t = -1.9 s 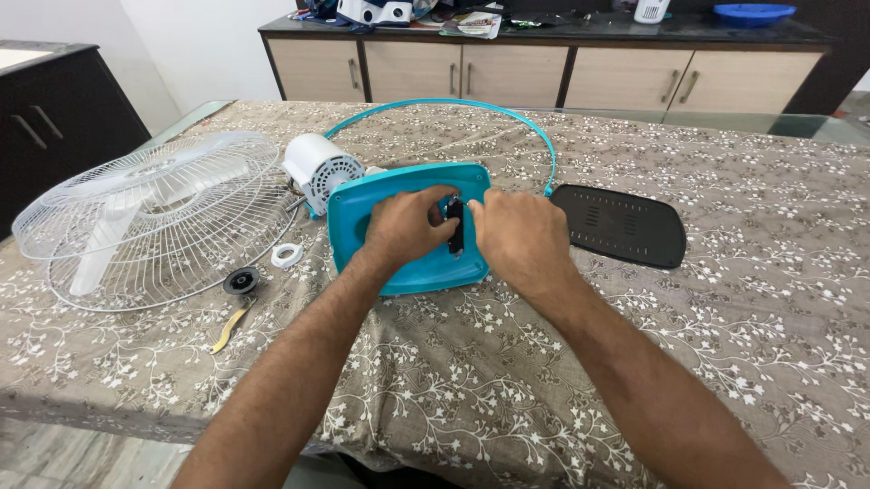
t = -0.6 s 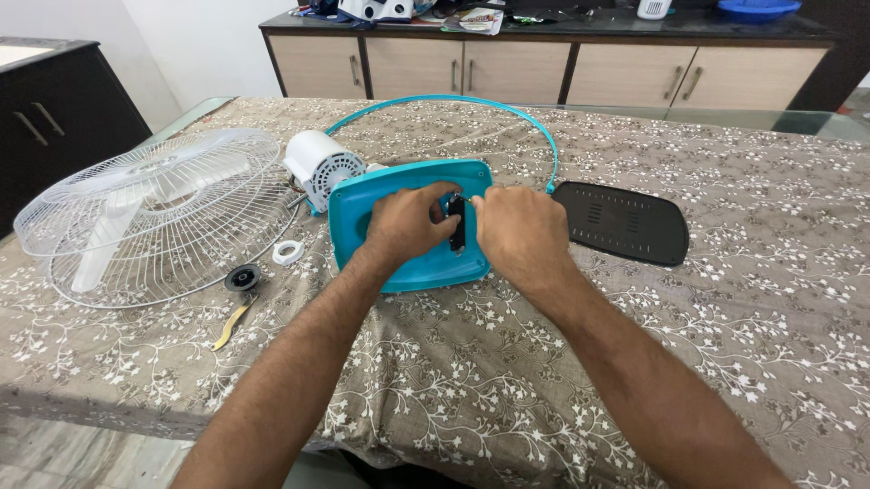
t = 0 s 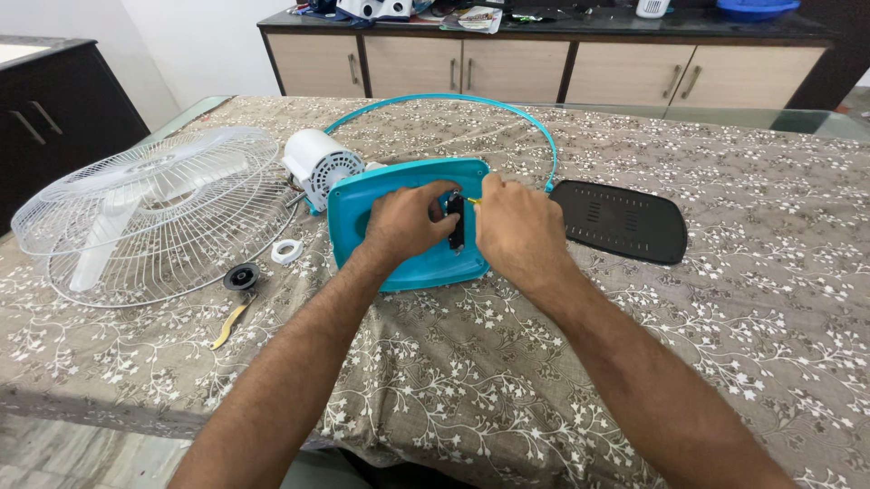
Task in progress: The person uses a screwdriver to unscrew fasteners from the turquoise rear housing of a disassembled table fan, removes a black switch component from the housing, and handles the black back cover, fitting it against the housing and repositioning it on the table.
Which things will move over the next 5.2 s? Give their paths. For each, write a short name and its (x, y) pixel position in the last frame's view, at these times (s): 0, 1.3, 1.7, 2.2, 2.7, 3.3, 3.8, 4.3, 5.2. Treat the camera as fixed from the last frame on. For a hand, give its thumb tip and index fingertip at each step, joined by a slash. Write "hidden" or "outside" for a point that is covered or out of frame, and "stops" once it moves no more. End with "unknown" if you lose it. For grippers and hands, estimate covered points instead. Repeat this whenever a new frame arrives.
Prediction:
yellow-handled screwdriver: (477, 202) (479, 205) (478, 205) (475, 202) hidden hidden hidden hidden (525, 232)
left hand: (452, 225)/(453, 190) (455, 224)/(458, 188) (452, 219)/(450, 188) (454, 206)/(459, 182) (460, 208)/(455, 189) (464, 216)/(428, 160) (464, 214)/(429, 160) (465, 216)/(431, 162) (473, 235)/(472, 209)
right hand: (476, 207)/(498, 197) (479, 210)/(496, 195) (480, 209)/(495, 193) (480, 207)/(493, 207) (473, 208)/(491, 196) (484, 206)/(491, 195) (472, 209)/(490, 206) (485, 214)/(489, 202) (522, 235)/(529, 236)

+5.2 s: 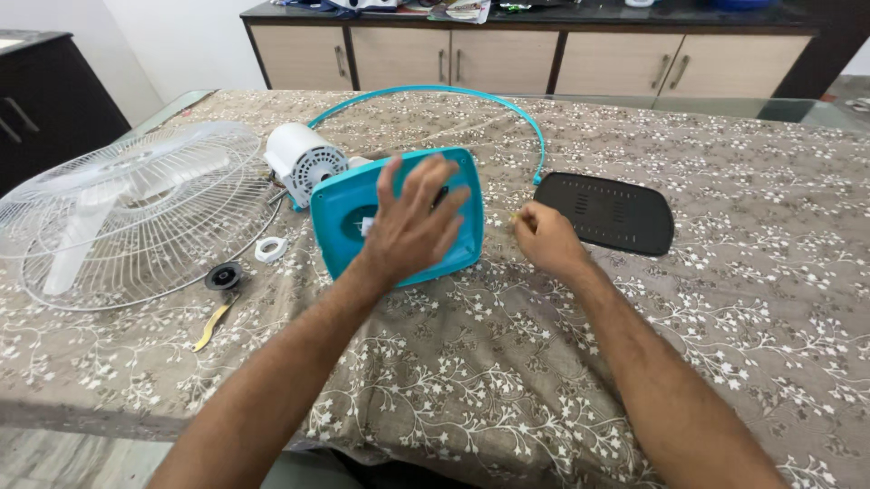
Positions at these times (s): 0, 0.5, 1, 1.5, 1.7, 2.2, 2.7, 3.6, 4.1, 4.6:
yellow-handled screwdriver: (515, 221) (509, 250) (490, 266) (512, 246) (509, 253) (506, 271) (496, 271) (523, 241) (555, 258) (554, 260)
left hand: (462, 225)/(459, 198) (472, 278)/(481, 268) (468, 279)/(465, 272) (466, 280)/(469, 263) (468, 278)/(466, 261) (485, 289)/(471, 263) (472, 278)/(465, 269) (480, 284)/(478, 266) (488, 284)/(493, 263) (511, 258)/(511, 254)
right hand: (512, 225)/(519, 226) (506, 265)/(504, 259) (488, 287)/(488, 273) (501, 260)/(498, 262) (495, 278)/(496, 270) (498, 289)/(496, 276) (499, 281)/(493, 269) (514, 254)/(503, 244) (538, 275)/(535, 246) (544, 271)/(537, 246)

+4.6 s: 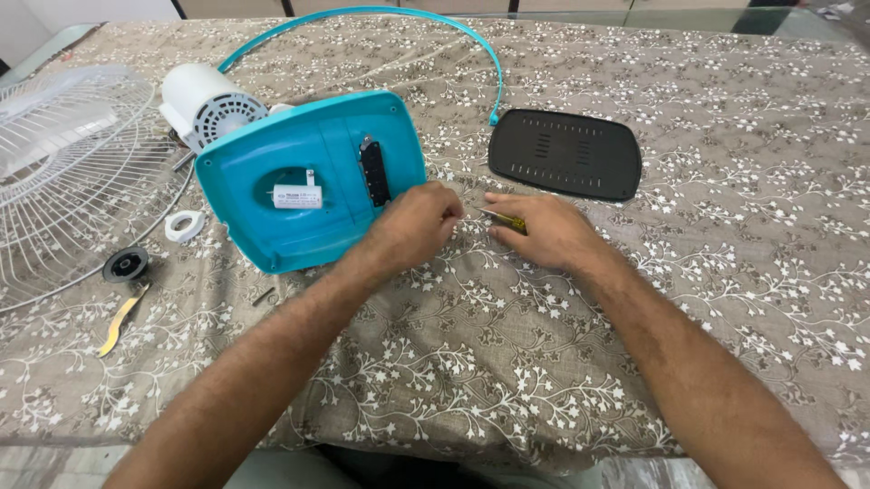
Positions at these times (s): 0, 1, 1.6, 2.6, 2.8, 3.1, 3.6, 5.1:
yellow-handled screwdriver: (504, 219) (415, 219) (388, 237) (383, 238) (386, 238) (392, 238) (399, 246) (414, 231)
small metal screw: hidden (384, 196) (360, 206) (355, 209) (362, 206) (373, 201) (378, 203) (393, 191)
left hand: (456, 220)/(457, 214) (363, 189)/(377, 197) (334, 196)/(352, 202) (333, 202)/(359, 199) (342, 205)/(366, 199) (359, 207)/(379, 201) (365, 211)/(389, 197) (348, 187)/(344, 183)
right hand: (493, 232)/(486, 203) (414, 230)/(410, 245) (399, 244)/(384, 262) (399, 244)/(382, 269) (401, 240)/(382, 265) (406, 238)/(381, 261) (409, 237)/(382, 261) (424, 229)/(401, 249)

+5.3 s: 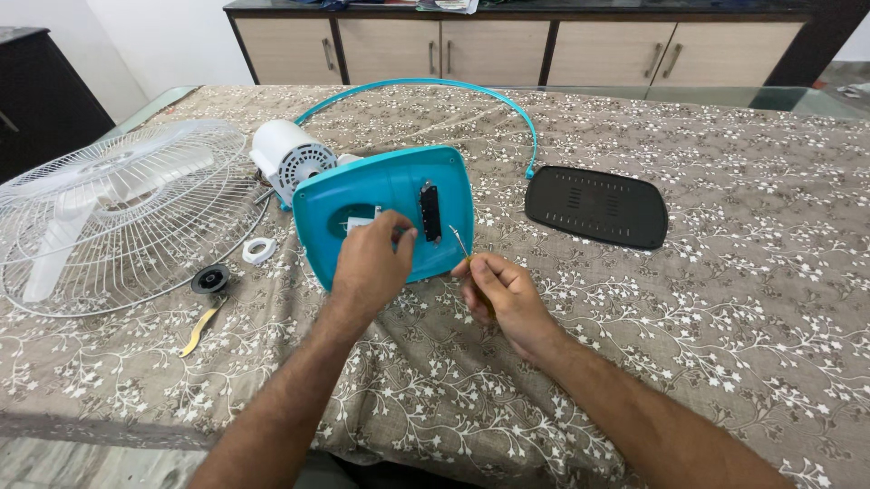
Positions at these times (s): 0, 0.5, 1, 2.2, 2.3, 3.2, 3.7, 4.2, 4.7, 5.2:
yellow-handled screwdriver: (469, 261) (471, 260) (471, 263) (470, 271) (469, 270) (464, 264) (453, 246) stops
left hand: (413, 234)/(406, 228) (436, 213)/(418, 199) (436, 209)/(421, 201) (432, 275)/(431, 262) (436, 274)/(432, 266) (445, 260)/(448, 273) (429, 264)/(419, 254) (430, 271)/(425, 271) (426, 273)/(424, 276) (425, 272)/(423, 283)
right hand: (478, 264)/(458, 278) (479, 264)/(462, 280) (477, 265)/(462, 283) (476, 272)/(468, 291) (476, 272)/(468, 291) (457, 272)/(461, 259) (444, 252)/(451, 250) (440, 251)/(451, 248) (441, 248)/(442, 258) (440, 247)/(441, 259)

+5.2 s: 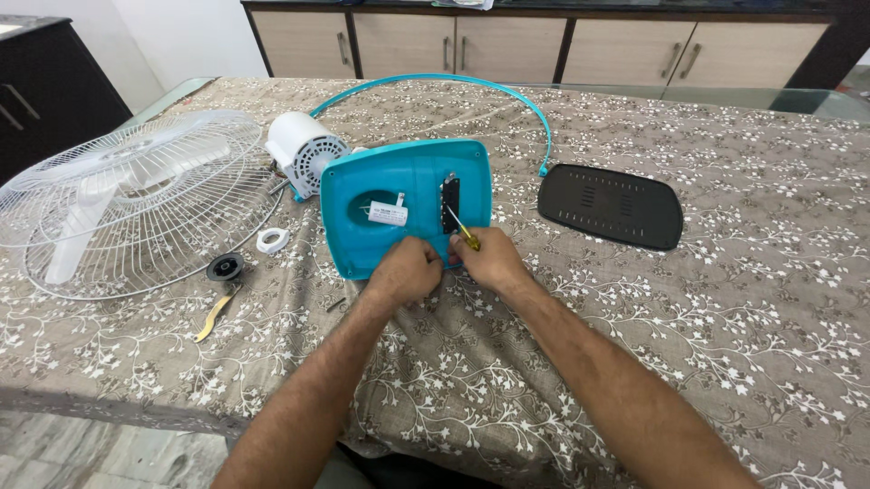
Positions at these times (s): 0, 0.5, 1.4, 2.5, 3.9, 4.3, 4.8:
yellow-handled screwdriver: (466, 232) (472, 229) (468, 228) (491, 243) (510, 227) (505, 227) (495, 243)
left hand: (436, 263)/(434, 274) (452, 234)/(453, 250) (450, 231)/(455, 240) (454, 229)/(459, 240) (476, 269)/(469, 265) (470, 246)/(473, 241) (456, 226)/(465, 233)
right hand: (451, 239)/(452, 251) (460, 239)/(466, 242) (462, 237)/(473, 232) (489, 249)/(489, 246) (514, 237)/(516, 226) (513, 237)/(514, 231) (505, 250)/(504, 247)

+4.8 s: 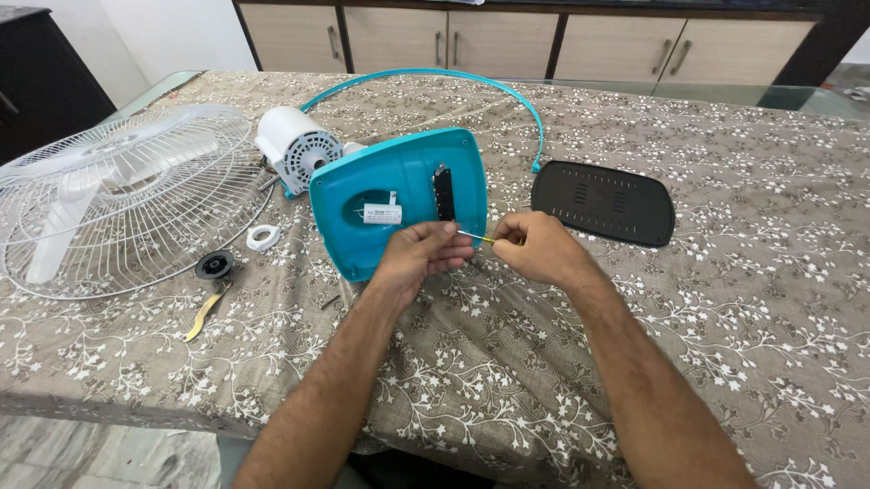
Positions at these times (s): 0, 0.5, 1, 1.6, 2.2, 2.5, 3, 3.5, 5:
yellow-handled screwdriver: (489, 240) (484, 246) (482, 247) (473, 235) (472, 234) (475, 224) (469, 222) (469, 221) (479, 223)
left hand: (450, 224)/(460, 230) (450, 225)/(457, 232) (452, 229)/(455, 231) (455, 230)/(463, 256) (455, 238)/(464, 256) (446, 239)/(444, 236) (447, 235)/(448, 240) (449, 231)/(451, 244) (452, 235)/(454, 225)
right hand: (499, 248)/(498, 245) (494, 254)/(494, 251) (486, 257)/(485, 252) (462, 251)/(461, 239) (462, 245)/(463, 242) (462, 231)/(465, 231) (458, 231)/(465, 228) (458, 231)/(464, 226) (459, 228)/(483, 234)

